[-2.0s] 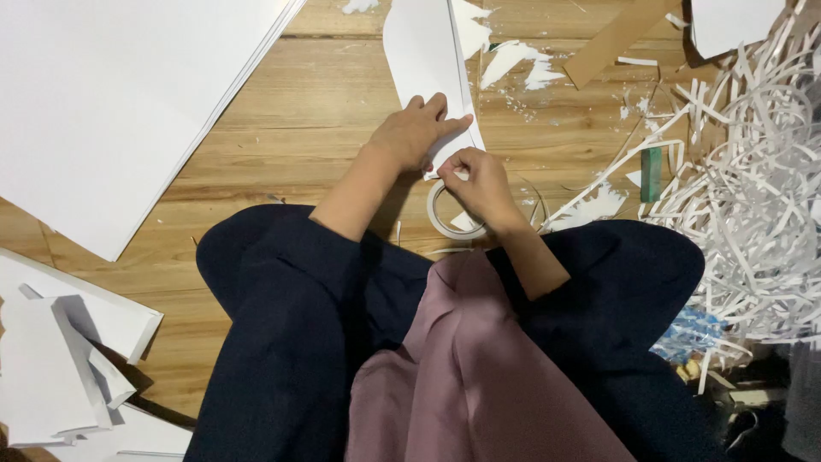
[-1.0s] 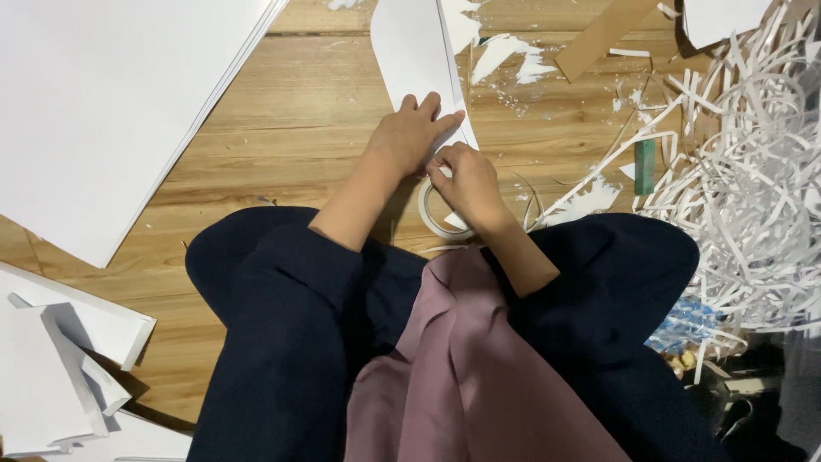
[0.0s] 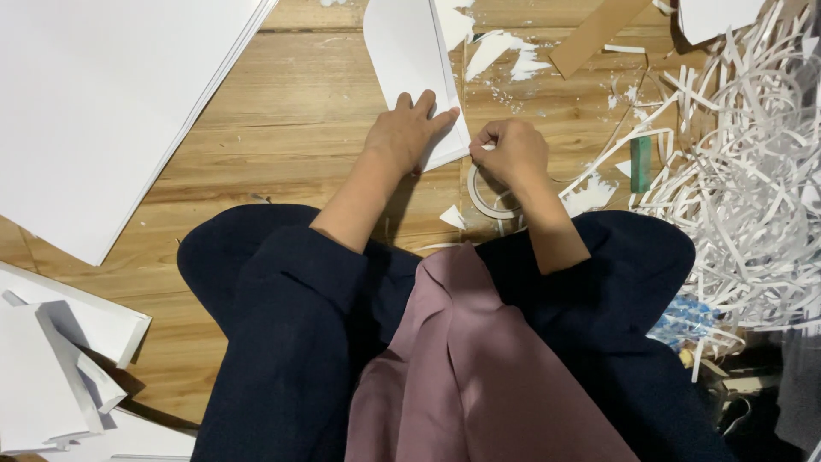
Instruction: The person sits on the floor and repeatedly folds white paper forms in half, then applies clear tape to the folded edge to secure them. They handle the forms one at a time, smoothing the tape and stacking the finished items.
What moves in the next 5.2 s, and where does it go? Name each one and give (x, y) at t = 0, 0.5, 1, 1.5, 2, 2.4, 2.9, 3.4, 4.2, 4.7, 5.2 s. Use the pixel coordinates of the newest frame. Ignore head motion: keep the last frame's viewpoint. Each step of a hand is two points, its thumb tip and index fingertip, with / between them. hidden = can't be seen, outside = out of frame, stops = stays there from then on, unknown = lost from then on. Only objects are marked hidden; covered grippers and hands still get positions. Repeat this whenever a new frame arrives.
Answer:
white paper form with rounded corner: (412, 67) (413, 59) (412, 60) (541, 106) (524, 126) (517, 103) (516, 98) (516, 95) (514, 79) (527, 81) (531, 84)
roll of white tape: (496, 189) (491, 194) (483, 190) (461, 216) (450, 218) (470, 219) (496, 207) (522, 197) (613, 153) hidden hidden
left hand: (405, 155)/(453, 116) (437, 135)/(452, 114) (439, 128)/(445, 114) (466, 102)/(470, 91) (452, 149)/(461, 141) (451, 150)/(446, 143) (451, 156)/(449, 144) (455, 154)/(451, 145) (450, 153)/(450, 139) (451, 151)/(450, 136) (459, 155)/(465, 146)
right hand: (472, 149)/(478, 145) (476, 143)/(471, 143) (475, 140)/(478, 131) (465, 161)/(468, 164) (442, 175)/(451, 173) (469, 171)/(473, 175) (482, 165)/(486, 165) (494, 162)/(497, 157) (545, 138)/(543, 142) (553, 116)/(558, 121) (546, 125)/(550, 125)

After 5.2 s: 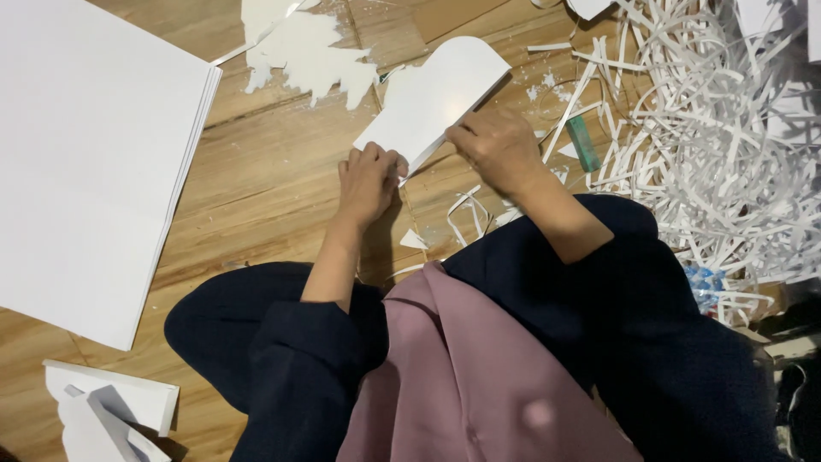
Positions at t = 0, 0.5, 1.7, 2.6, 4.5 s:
roll of white tape: hidden hidden hidden (547, 84) (567, 165)
left hand: (396, 183)/(398, 174) (398, 185)/(399, 178) (407, 175)/(399, 176) (397, 177)/(381, 164) unknown
right hand: (449, 139)/(456, 137) (463, 138)/(470, 135) (504, 71)/(511, 65) (498, 67)/(499, 62) outside/(597, 8)

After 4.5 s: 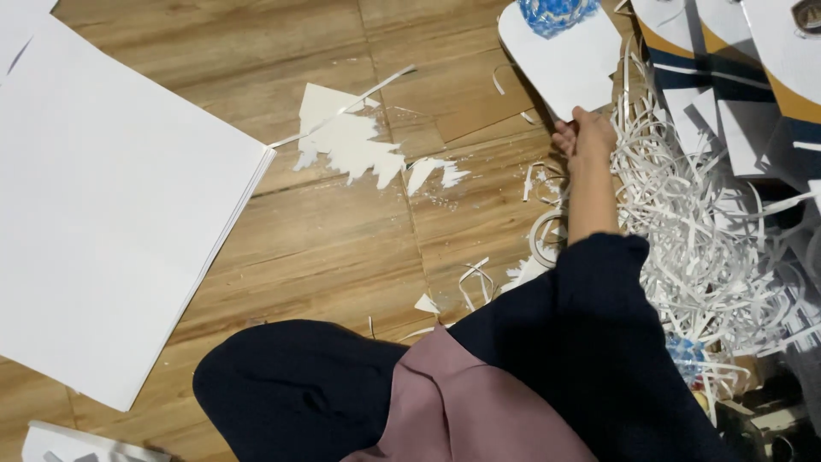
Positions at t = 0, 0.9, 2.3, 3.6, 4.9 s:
white paper form with rounded corner: (564, 62) (412, 203) (409, 222) (403, 216) (389, 213)
small green block: hidden (586, 222) (586, 222) (586, 222) (603, 216)
right hand: (574, 114)/(576, 119) (460, 184)/(481, 168) (418, 249)/(424, 247) (439, 243)/(463, 197) (595, 213)/(616, 212)

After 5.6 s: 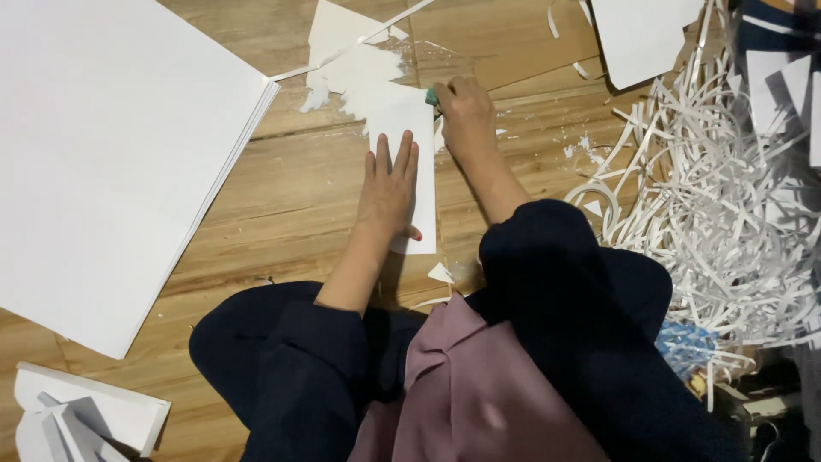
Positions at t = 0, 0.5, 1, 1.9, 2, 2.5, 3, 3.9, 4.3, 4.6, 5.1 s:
white paper form with rounded corner: (402, 171) (394, 173) (403, 124) (402, 144) (401, 137) (343, 237) (368, 205) (363, 202) (340, 117) outside outside
white paper form with rounded corner: hidden hidden hidden hidden hidden hidden hidden hidden (651, 2) (644, 2) outside
small green block: (435, 96) (525, 195) (563, 202) (563, 202) (563, 202) (563, 202) (563, 202) (442, 155) (503, 133) stops
left hand: (420, 240)/(415, 147) (426, 200)/(402, 160) (425, 238)/(447, 181) (401, 212)/(400, 202) (400, 222)/(394, 214) (408, 201)/(402, 195) (436, 226)/(446, 192) (428, 238)/(426, 182) (385, 133)/(418, 117) (305, 27)/outside (365, 101)/(364, 68)
right hand: (438, 109)/(438, 98) (511, 210)/(523, 190) (451, 196)/(444, 192) (432, 220)/(442, 203) (430, 222)/(442, 212) (439, 224)/(436, 222) (502, 187)/(519, 188) (441, 166)/(445, 155) (614, 117)/(613, 70) (649, 92)/(631, 66) (756, 11)/(734, 5)

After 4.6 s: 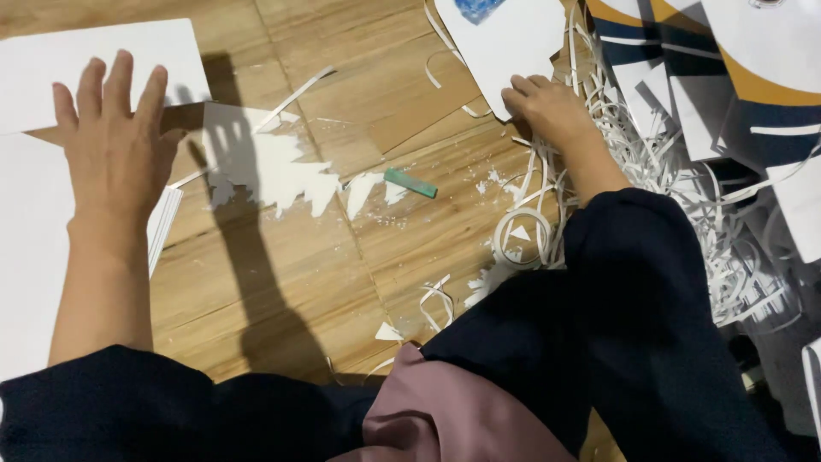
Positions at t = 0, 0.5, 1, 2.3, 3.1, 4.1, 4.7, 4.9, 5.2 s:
white paper form with rounded corner: (100, 74) (127, 90) stops
white paper form with rounded corner: (503, 45) (568, 32) (316, 242) (338, 248) (326, 262) (327, 263) (293, 286) (329, 239) (332, 237)
left hand: (177, 140)/(159, 74) (257, 193)/(250, 163) (280, 276)/(279, 268) (345, 300)/(344, 291) (323, 293)/(320, 294) (370, 316)/(329, 277) (300, 289)/(304, 266) (363, 253)/(357, 207) (378, 252)/(354, 198)
right hand: (536, 119)/(512, 100) (592, 41)/(572, 40) (409, 286)/(421, 240) (366, 270)/(364, 273) (351, 281)/(360, 278) (382, 296)/(387, 241) (377, 272)/(368, 263) (380, 273)/(383, 253) (395, 211)/(402, 193)

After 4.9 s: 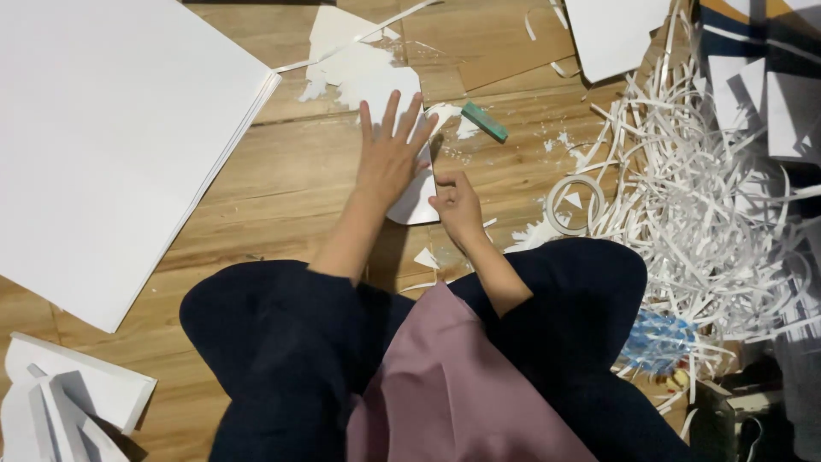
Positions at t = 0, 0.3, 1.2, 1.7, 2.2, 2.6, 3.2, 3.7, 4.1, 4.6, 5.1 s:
white paper form with rounded corner: (399, 145) (401, 146) (398, 143) (385, 164) (394, 141) (390, 133) (389, 137) (366, 170) (382, 175) stops
small green block: (484, 122) (476, 116) (431, 152) (474, 172) (518, 193) (518, 193) (518, 193) (518, 193) (495, 189) (468, 185) (445, 169)
left hand: (427, 164)/(435, 117) (437, 174)/(428, 116) (418, 186)/(410, 106) (412, 171)/(412, 170) (391, 216)/(397, 209) (388, 205)/(389, 203) (382, 207)/(375, 199) (429, 152)/(406, 125) (442, 193)/(446, 156) (442, 198)/(436, 152) (440, 200)/(431, 148)
right hand: (430, 199)/(438, 181) (460, 142)/(473, 125) (439, 159)/(440, 151) (456, 186)/(464, 158) (409, 204)/(415, 207) (411, 206)/(421, 202) (411, 205)/(420, 198) (444, 186)/(445, 189) (491, 181)/(502, 177) (464, 191)/(468, 174) (449, 171)/(448, 159)

